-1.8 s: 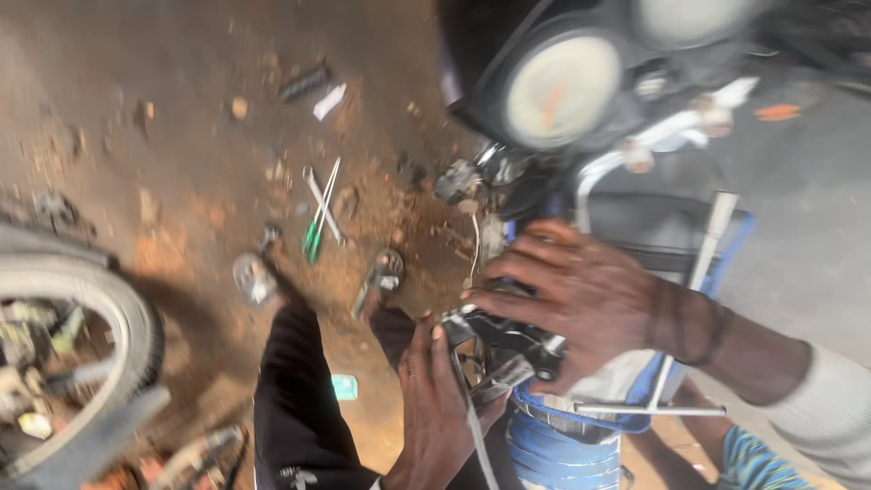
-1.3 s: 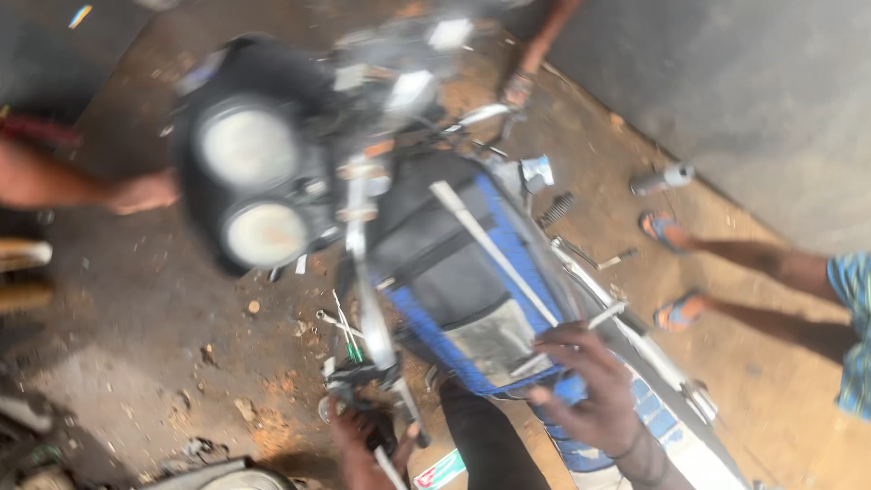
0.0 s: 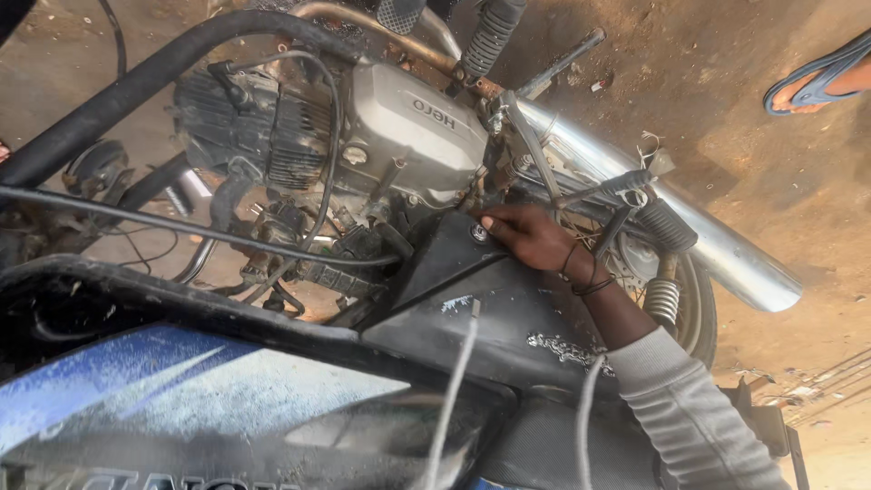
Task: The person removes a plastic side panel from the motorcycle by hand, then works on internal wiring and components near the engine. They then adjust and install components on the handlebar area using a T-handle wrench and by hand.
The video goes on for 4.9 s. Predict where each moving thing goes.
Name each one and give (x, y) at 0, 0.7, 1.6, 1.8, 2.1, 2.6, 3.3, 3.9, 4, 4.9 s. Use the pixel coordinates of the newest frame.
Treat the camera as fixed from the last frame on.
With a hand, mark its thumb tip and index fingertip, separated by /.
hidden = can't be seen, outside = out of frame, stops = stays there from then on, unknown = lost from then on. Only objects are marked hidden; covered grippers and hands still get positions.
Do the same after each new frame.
black plastic side panel: (476, 299) (482, 295) (485, 264) (500, 265) (493, 273) (489, 339) (486, 334) (597, 253) (616, 265) (611, 266)
right hand: (488, 222)/(475, 213) (483, 244)/(476, 222) (469, 232)/(475, 215) (498, 214)/(505, 219) (479, 228)/(493, 213) (367, 338)/(382, 306) (355, 353)/(377, 308) (501, 401)/(522, 357) (527, 418)/(549, 379) (462, 214)/(445, 202)

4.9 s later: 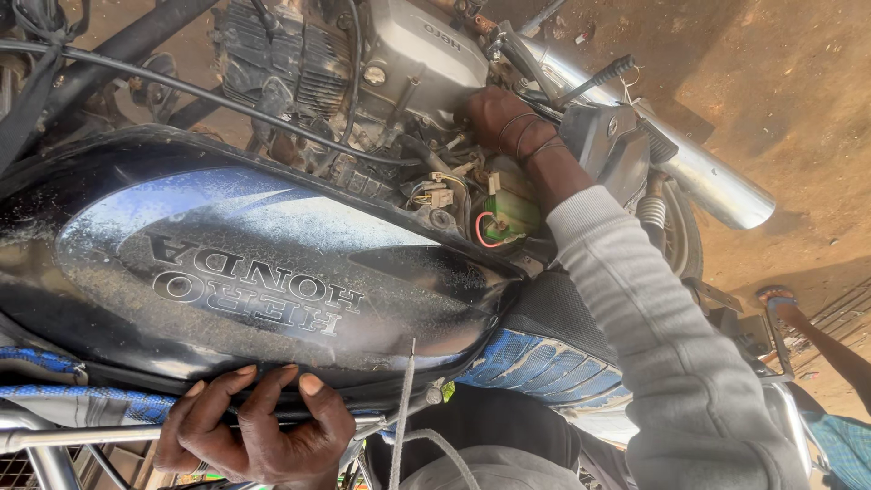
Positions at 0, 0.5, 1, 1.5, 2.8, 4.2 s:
left hand: (300, 376)/(286, 379) (305, 378)/(290, 382) (305, 380)/(295, 387) (303, 379)/(296, 384) (306, 377)/(290, 382) (421, 166)/(417, 154)
right hand: (473, 118)/(457, 110) (467, 130)/(463, 126) (457, 130)/(449, 133) (440, 119)/(457, 122) (460, 140)/(444, 128) (451, 137)/(447, 130)

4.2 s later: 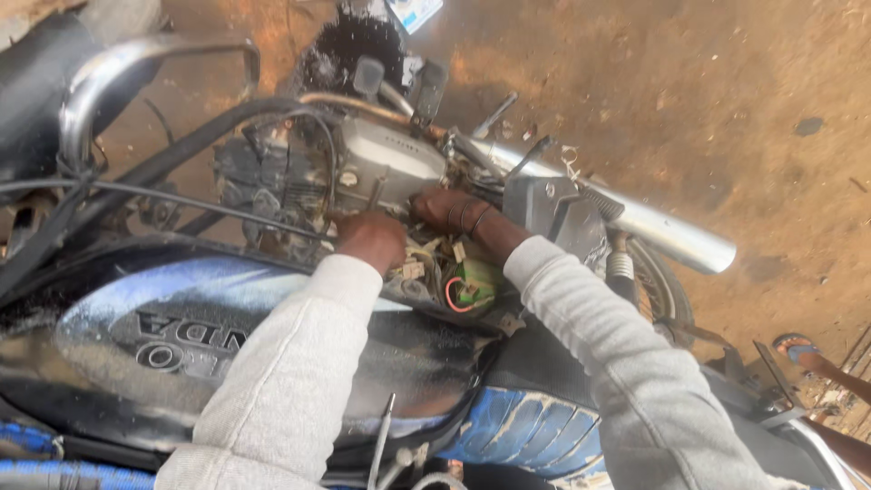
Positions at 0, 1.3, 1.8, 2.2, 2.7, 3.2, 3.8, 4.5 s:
left hand: (391, 245)/(387, 237) (388, 228)/(392, 225) (394, 229)/(391, 224) (427, 198)/(423, 201) (424, 209)/(420, 214) (428, 215)/(421, 214) (420, 203)/(416, 208) (421, 217)/(417, 211)
right hand: (421, 223)/(417, 218) (424, 212)/(421, 212) (430, 216)/(421, 215) (443, 197)/(441, 193) (438, 179)/(438, 177) (434, 181)/(437, 178) stops

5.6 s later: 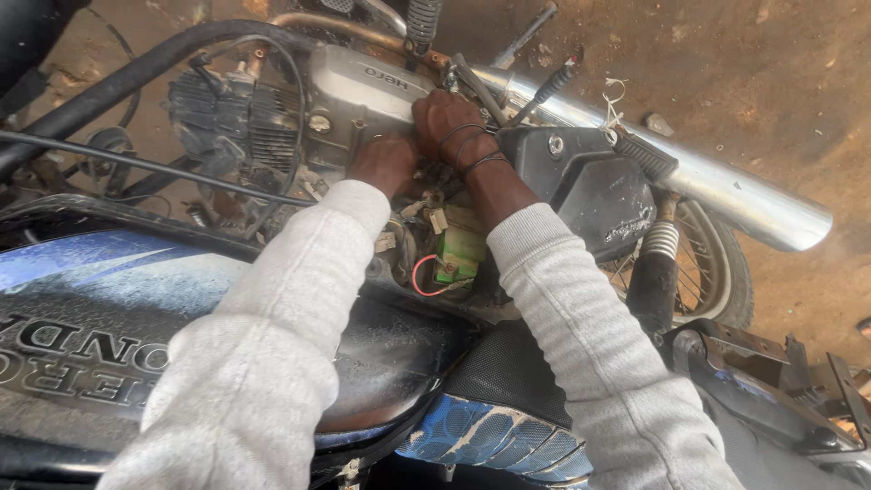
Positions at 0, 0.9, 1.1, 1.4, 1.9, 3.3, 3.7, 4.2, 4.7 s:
left hand: (405, 169)/(404, 159) (413, 172)/(408, 158) (413, 180)/(404, 162) (423, 186)/(402, 166) (416, 185)/(404, 164) stops

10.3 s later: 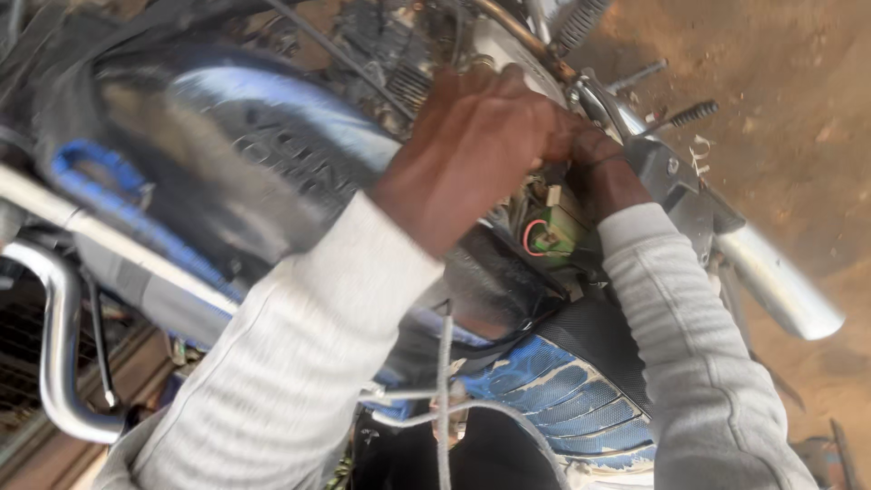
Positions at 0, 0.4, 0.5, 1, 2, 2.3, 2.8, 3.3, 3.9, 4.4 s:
metal clutch lever: hidden hidden (97, 483) (181, 396) (194, 410) (171, 425) (157, 417) (157, 407) (197, 390) (191, 397)
black clutch cable with metal end: hidden hidden hidden (215, 282) (215, 282) (213, 280) (220, 260) (227, 247) (208, 248) (210, 240)
left hand: (527, 131)/(526, 133) outside outside/(46, 481) (160, 418)/(150, 384) (171, 440)/(176, 412) (158, 458)/(152, 428) (135, 448)/(130, 418) (136, 439)/(120, 406) (203, 460)/(152, 401) (207, 459)/(133, 415)
right hand: (529, 128)/(526, 125) (493, 156)/(477, 147) (483, 154)/(471, 144) (374, 339)/(382, 318) outside (77, 448)/(92, 411) (95, 424)/(103, 397) (88, 392)/(86, 384) (60, 391)/(51, 402) (60, 389)/(69, 396)

